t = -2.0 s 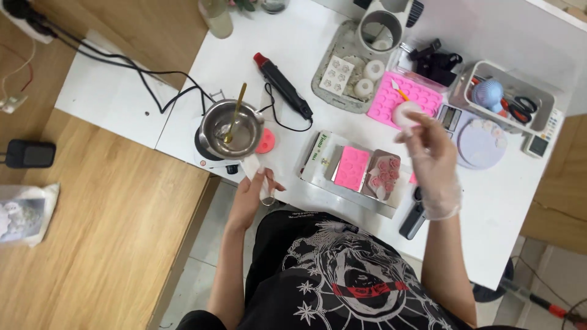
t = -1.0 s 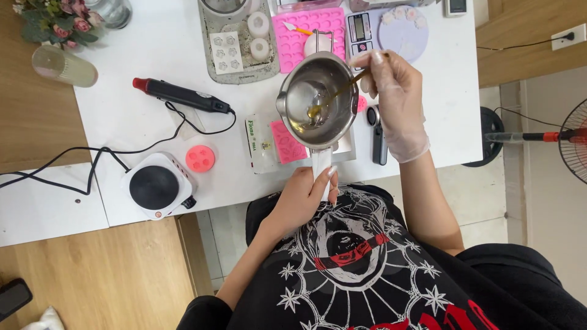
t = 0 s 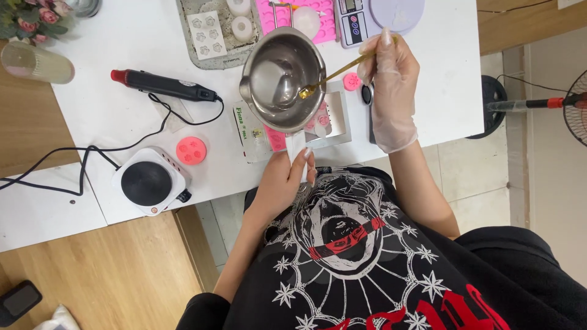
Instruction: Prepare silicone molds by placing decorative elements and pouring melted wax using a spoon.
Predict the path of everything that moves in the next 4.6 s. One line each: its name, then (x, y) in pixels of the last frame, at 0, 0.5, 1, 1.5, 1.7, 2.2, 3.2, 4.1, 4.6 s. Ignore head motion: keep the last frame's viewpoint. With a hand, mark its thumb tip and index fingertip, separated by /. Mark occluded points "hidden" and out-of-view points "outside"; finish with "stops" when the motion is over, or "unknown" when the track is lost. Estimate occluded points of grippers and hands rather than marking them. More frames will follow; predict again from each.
steel melting pot with white handle: (284, 80) (259, 82) (255, 91) (255, 90) (255, 90) (258, 89) (258, 90) (140, 185) (125, 186)
long gold spoon: (338, 72) (342, 71) (334, 75) (331, 77) (332, 77) (330, 70) (333, 73) (154, 179) (144, 177)
left hand: (306, 150)/(309, 170) (291, 146)/(298, 162) (287, 148)/(293, 163) (287, 147)/(293, 163) (288, 146)/(292, 163) (289, 147)/(295, 164) (288, 146)/(292, 162) (182, 212)/(197, 220) (161, 213)/(176, 215)
right hand: (389, 35)/(366, 53) (389, 35)/(366, 52) (369, 50)/(353, 63) (355, 59)/(343, 69) (354, 62)/(343, 70) (364, 47)/(348, 58) (355, 50)/(344, 62) (271, 118)/(263, 107) (372, 80)/(361, 77)

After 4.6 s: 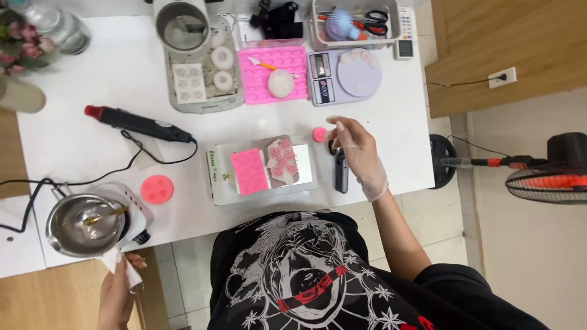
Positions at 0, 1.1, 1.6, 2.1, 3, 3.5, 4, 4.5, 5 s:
steel melting pot with white handle: (83, 225) (77, 236) stops
long gold spoon: (106, 215) (99, 226) stops
small white wax leaf: hidden (371, 83) (364, 88) (357, 93) (290, 201) (285, 178) (262, 138) (262, 140) (264, 144)
left hand: (122, 255)/(140, 257) (241, 213)/(216, 210) (243, 213)/(223, 206) (278, 196)/(240, 187) (285, 205)/(287, 201) (279, 183)/(279, 184) (282, 183)/(245, 168) stops
right hand: (338, 126)/(328, 123) (366, 95)/(371, 81) (365, 95)/(364, 88) (357, 107)/(359, 103) (297, 203)/(296, 191) (289, 171)/(285, 169) (262, 137)/(261, 134) stops

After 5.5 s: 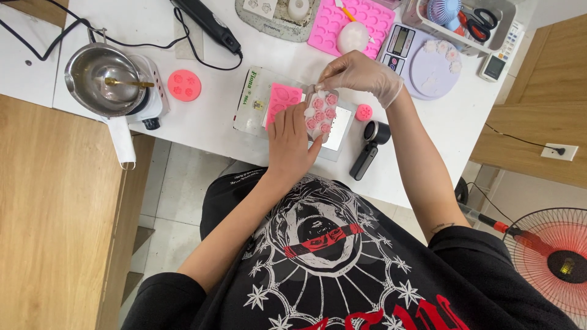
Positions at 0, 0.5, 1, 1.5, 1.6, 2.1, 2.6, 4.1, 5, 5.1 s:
small white wax leaf: (318, 91) (316, 91) (318, 91) (320, 93) (321, 92) (321, 92) (325, 92) (321, 107) stops
left hand: (323, 137)/(303, 104) (331, 140)/(309, 102) (326, 137)/(307, 102) (327, 136)/(307, 101) (327, 137)/(307, 102) (327, 137)/(307, 103) (324, 155)/(308, 104) (311, 157)/(307, 108) stops
right hand: (322, 89)/(320, 87) (320, 92)/(319, 88) (321, 89)/(319, 86) (325, 96)/(319, 77) (327, 97)/(320, 77) (324, 95)/(319, 79) (334, 84)/(328, 84) (347, 130)/(341, 120) (330, 135)/(335, 119) (329, 134)/(337, 116)

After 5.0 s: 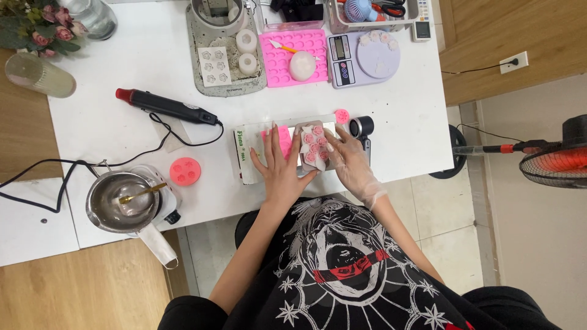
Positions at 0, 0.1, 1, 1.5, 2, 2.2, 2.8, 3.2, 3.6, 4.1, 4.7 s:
steel melting pot with white handle: (122, 202) (122, 202) (122, 202) (122, 202) (122, 202) (122, 202) (122, 202) (110, 196) (122, 184) (224, 134) (298, 104)
long gold spoon: (143, 192) (143, 192) (143, 192) (143, 192) (143, 192) (143, 192) (126, 193) (114, 190) (113, 178) (254, 128) (378, 102)
left hand: (317, 175)/(298, 130) (318, 174)/(297, 129) (321, 171)/(297, 131) (329, 172)/(293, 134) (272, 166)/(272, 165) (228, 178)/(215, 177) (136, 234)/(130, 231) (159, 220)/(178, 218) (182, 217)/(199, 222) (257, 189)/(267, 203) (312, 163)/(316, 178)
right hand: (328, 148)/(325, 131) (327, 148)/(326, 128) (343, 133)/(345, 108) (361, 131)/(358, 116) (385, 101)/(371, 91) (387, 91)/(359, 79) (160, 180)/(168, 168) (148, 167)/(147, 165) (165, 146)/(165, 143) (302, 106)/(305, 113) (413, 97)/(403, 105)

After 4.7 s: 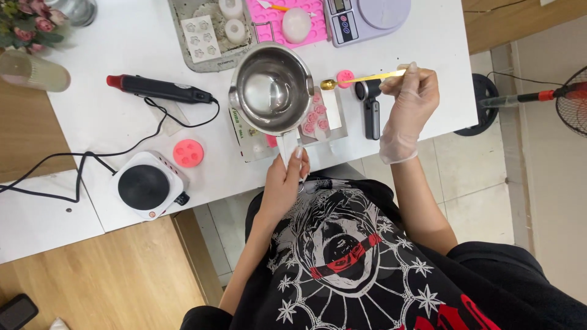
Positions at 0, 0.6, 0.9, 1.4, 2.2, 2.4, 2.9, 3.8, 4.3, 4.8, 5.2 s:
steel melting pot with white handle: (271, 89) (272, 86) (270, 87) (268, 91) (285, 90) (297, 90) (292, 88) (271, 91) (286, 97) (188, 135) (127, 199)
long gold spoon: (364, 78) (364, 90) (363, 88) (358, 88) (344, 87) (339, 91) (348, 85) (358, 94) (337, 93) (212, 129) (145, 188)
left hand: (298, 150)/(305, 164) (299, 147)/(304, 160) (297, 147)/(303, 160) (295, 148)/(302, 162) (307, 148)/(311, 164) (315, 149)/(317, 166) (313, 147)/(316, 164) (297, 148)/(301, 164) (305, 157)/(310, 170) (225, 182)/(239, 191) (169, 223)/(183, 227)
right hand: (412, 64)/(401, 74) (403, 79)/(396, 87) (401, 76)/(396, 84) (383, 77)/(385, 87) (389, 78)/(389, 85) (373, 80)/(374, 90) (397, 70)/(391, 81) (387, 88)/(388, 96) (381, 86)/(374, 93) (395, 67)/(389, 61) (408, 31)/(408, 39)

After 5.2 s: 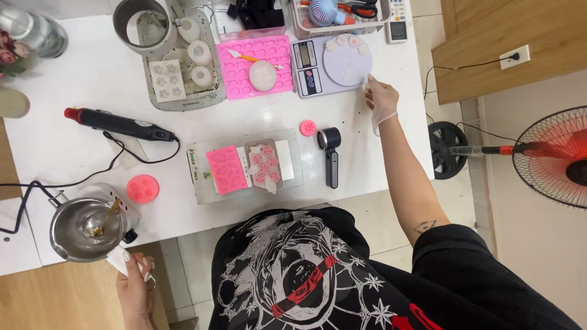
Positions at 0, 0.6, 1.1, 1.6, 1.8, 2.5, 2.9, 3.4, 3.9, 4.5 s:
steel melting pot with white handle: (86, 229) (87, 230) (82, 228) (98, 223) (82, 229) (76, 240) stops
long gold spoon: (107, 217) (109, 218) (102, 217) (117, 212) (101, 218) (97, 228) stops
small white wax leaf: (365, 81) (362, 71) (365, 69) (343, 92) (314, 111) (285, 146) (283, 149) stops
left hand: (129, 255)/(144, 259) (129, 255)/(141, 261) (120, 255)/(133, 260) (133, 251)/(147, 256) (121, 255)/(136, 256) (214, 212)/(183, 195) (273, 197)/(243, 162) (278, 195)/(249, 156) stops
right hand: (370, 76)/(371, 82) (361, 69)/(363, 71) (365, 69)/(367, 67) (343, 92)/(344, 91) (315, 111)/(316, 108) (290, 143)/(288, 141) (287, 145)/(285, 143) (285, 147)/(284, 146) (284, 149)/(283, 148) (281, 148)/(284, 152)

